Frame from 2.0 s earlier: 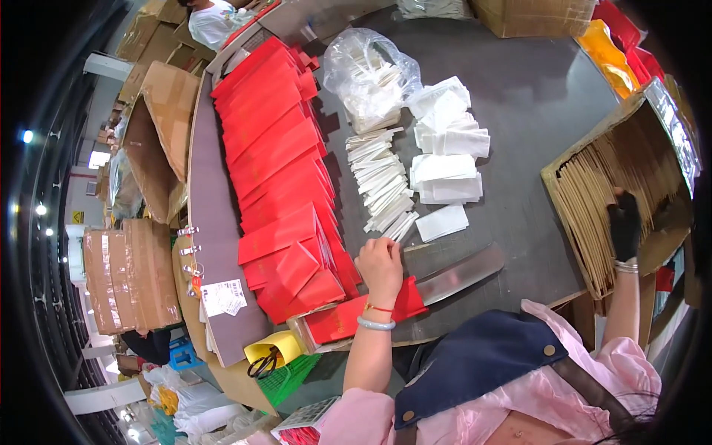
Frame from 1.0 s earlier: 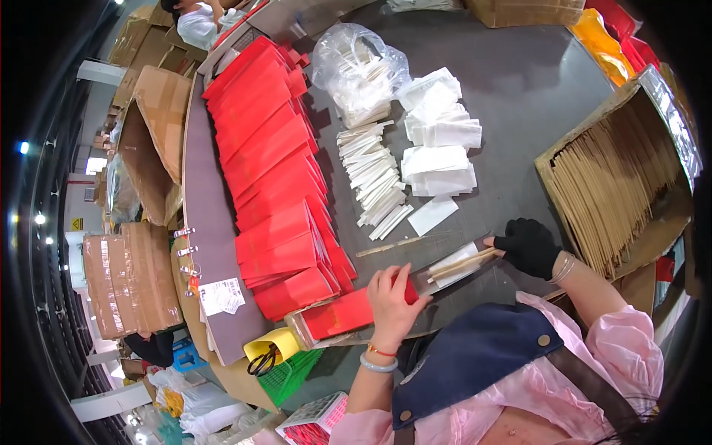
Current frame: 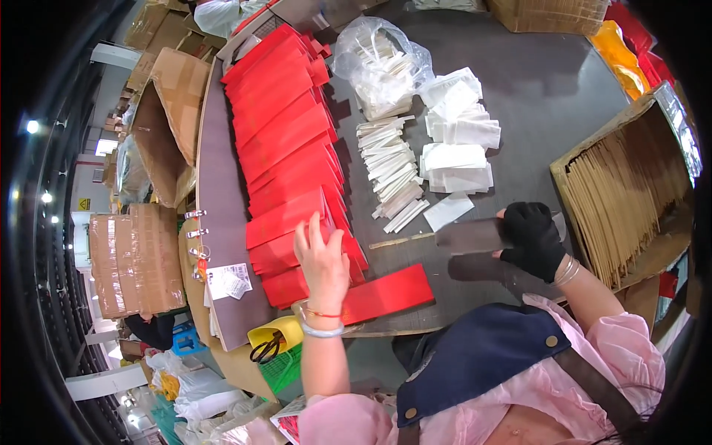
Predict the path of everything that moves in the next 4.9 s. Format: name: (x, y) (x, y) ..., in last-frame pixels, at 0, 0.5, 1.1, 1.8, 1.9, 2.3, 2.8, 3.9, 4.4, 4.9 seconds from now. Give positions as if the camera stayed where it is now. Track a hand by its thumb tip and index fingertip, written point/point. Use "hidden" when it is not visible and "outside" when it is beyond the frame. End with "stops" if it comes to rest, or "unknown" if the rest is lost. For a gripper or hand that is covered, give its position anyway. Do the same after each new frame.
flat metal guide blade: (489, 234) (476, 264) (468, 266) (468, 266) (468, 266) (468, 266) (489, 234) (458, 267) (469, 264) (469, 264)
red paper sleeve: (376, 297) (364, 302) (369, 299) (369, 299) (369, 299) (368, 302) (377, 294) (285, 235) stops
pair of wooden chopsticks: hidden hidden hidden hidden (611, 204) (488, 255) hidden hidden hidden hidden
folded white napkin: (448, 210) (448, 210) (448, 210) (458, 234) (463, 265) (454, 272) hidden hidden hidden hidden
paper-wrapped toothpick: (412, 217) (412, 217) (408, 212) (451, 235) hidden hidden hidden hidden hidden hidden
paper-wrapped toothpick: hidden hidden hidden hidden hidden hidden hidden (402, 214) (402, 210) (399, 229)
left hand: (354, 256)/(351, 241) (426, 282)/(386, 258) (399, 226)/(397, 226) (444, 251)/(436, 242) (448, 273)/(443, 263) (439, 297)/(428, 264) (446, 276)/(447, 249) (425, 275)/(394, 251) (391, 222)/(390, 219) (388, 245)/(386, 237)
right hand: (501, 258)/(503, 220) (480, 284)/(476, 248) (624, 210)/(629, 199) (642, 208)/(644, 197) (612, 215)/(610, 198) (484, 264)/(478, 256) (457, 274)/(454, 249) (446, 284)/(440, 248) (475, 174)/(472, 162) (478, 162)/(471, 151)

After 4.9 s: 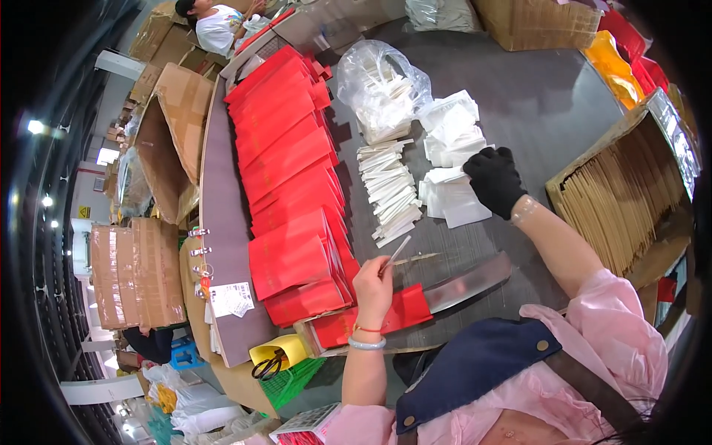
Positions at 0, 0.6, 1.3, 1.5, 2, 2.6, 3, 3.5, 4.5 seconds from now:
flat metal guide blade: (463, 285) (463, 285) (463, 285) (463, 285) (463, 285) (463, 285) (463, 285) (485, 259) (462, 287)
red paper sleeve: (372, 318) (372, 318) (372, 318) (372, 318) (372, 318) (367, 322) (376, 319) (287, 247) (288, 238)
folded white napkin: hidden (457, 259) (458, 287) (459, 287) (455, 287) (450, 289) hidden hidden hidden
small stack of white napkins: (463, 200) (451, 236) stops
paper-wrapped toothpick: (397, 251) (445, 260) (457, 288) (458, 289) (455, 289) hidden hidden hidden hidden
left hand: (387, 267)/(385, 259) (434, 267)/(430, 260) (444, 300)/(440, 286) (440, 302)/(435, 290) (433, 302)/(427, 291) (431, 317)/(419, 288) (444, 305)/(438, 274) (361, 277)/(351, 261) (392, 259)/(389, 257)
right hand: (473, 184)/(466, 174) (613, 218)/(619, 205) (629, 225)/(630, 219) (628, 228)/(630, 223) (620, 230)/(625, 216) (500, 279)/(492, 272) (458, 294)/(457, 281) (500, 280)/(505, 244) (588, 233)/(594, 217)

